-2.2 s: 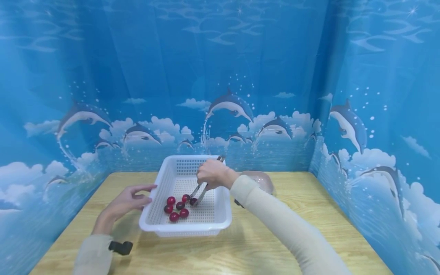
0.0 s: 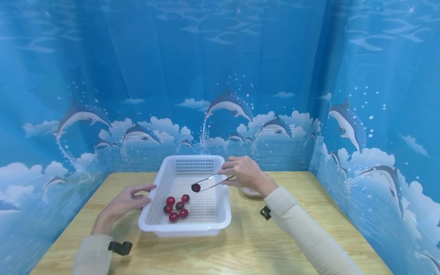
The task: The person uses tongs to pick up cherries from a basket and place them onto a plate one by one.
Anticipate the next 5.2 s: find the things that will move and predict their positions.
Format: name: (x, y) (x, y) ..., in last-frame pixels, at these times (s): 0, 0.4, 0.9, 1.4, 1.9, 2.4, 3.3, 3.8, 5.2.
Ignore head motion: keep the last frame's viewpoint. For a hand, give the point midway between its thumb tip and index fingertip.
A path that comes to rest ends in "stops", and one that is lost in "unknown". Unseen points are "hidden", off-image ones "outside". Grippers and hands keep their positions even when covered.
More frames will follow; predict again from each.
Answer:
metal tongs: (219, 179) (221, 178) (229, 175) (234, 175) (239, 174) (243, 173) (256, 173) (263, 172) (278, 174)
dark red cherry: (196, 187) (198, 185) (205, 182) (210, 181) (215, 180) (218, 179) (231, 176) (237, 176) (254, 175)
right hand: (218, 181) (222, 179) (229, 177) (234, 176) (239, 177) (243, 176) (254, 174) (260, 174) (276, 176)

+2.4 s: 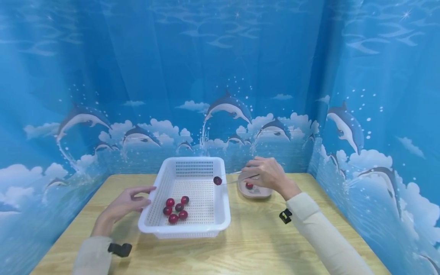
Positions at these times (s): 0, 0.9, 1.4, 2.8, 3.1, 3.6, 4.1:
metal tongs: (242, 175) (255, 174) (262, 173) (277, 176) (279, 177) stops
dark red cherry: (217, 180) (230, 178) (236, 177) (254, 177) (256, 178) (258, 181) (257, 182)
right hand: (242, 178) (254, 176) (260, 176) (275, 177) (277, 179) stops

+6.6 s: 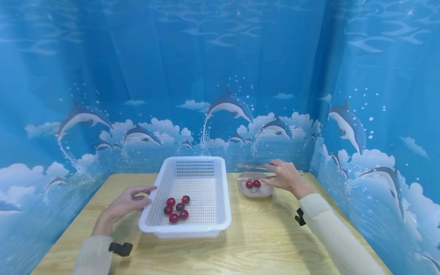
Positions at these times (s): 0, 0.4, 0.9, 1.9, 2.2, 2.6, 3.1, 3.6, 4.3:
metal tongs: (263, 173) (256, 172) (252, 169) (239, 171) (234, 173) (231, 174) (226, 174) (218, 174) (208, 174)
right hand: (262, 174) (254, 174) (251, 171) (236, 172) (233, 174) (228, 175) (223, 175) (217, 174) (211, 175)

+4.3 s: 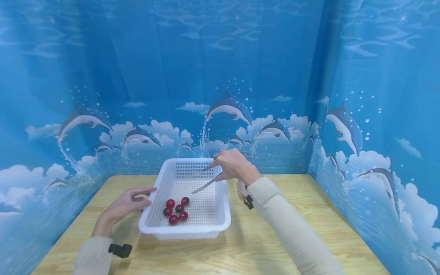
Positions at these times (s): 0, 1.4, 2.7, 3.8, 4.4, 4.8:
metal tongs: (208, 176) (198, 184) (198, 184) (208, 183) (213, 182) (216, 181)
dark red cherry: (185, 201) (185, 201) (183, 198) (188, 195) (192, 193) (194, 191)
right hand: (210, 176) (198, 186) (198, 187) (208, 186) (212, 184) (216, 184)

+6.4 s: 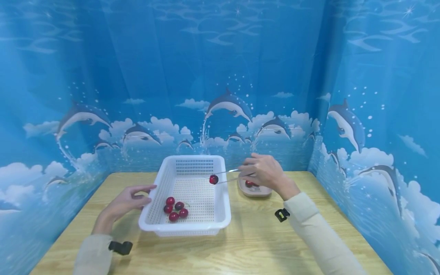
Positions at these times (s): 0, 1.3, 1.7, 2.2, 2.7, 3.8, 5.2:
metal tongs: (238, 174) (260, 171) (266, 171) (273, 174) (274, 178) (273, 181) (266, 172)
dark red cherry: (214, 180) (234, 175) (240, 174) (249, 177) (249, 182) (249, 186) (249, 188)
right hand: (239, 176) (259, 174) (265, 174) (273, 176) (271, 181) (272, 183) (257, 174)

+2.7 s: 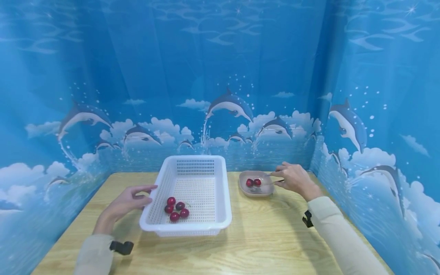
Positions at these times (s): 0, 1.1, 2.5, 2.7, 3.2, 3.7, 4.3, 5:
metal tongs: (275, 178) (274, 181) (266, 172) (262, 170) (244, 170) (232, 173) (219, 173) (212, 175)
right hand: (272, 181) (273, 183) (258, 174) (253, 173) (240, 171) (227, 174) (219, 175) (211, 177)

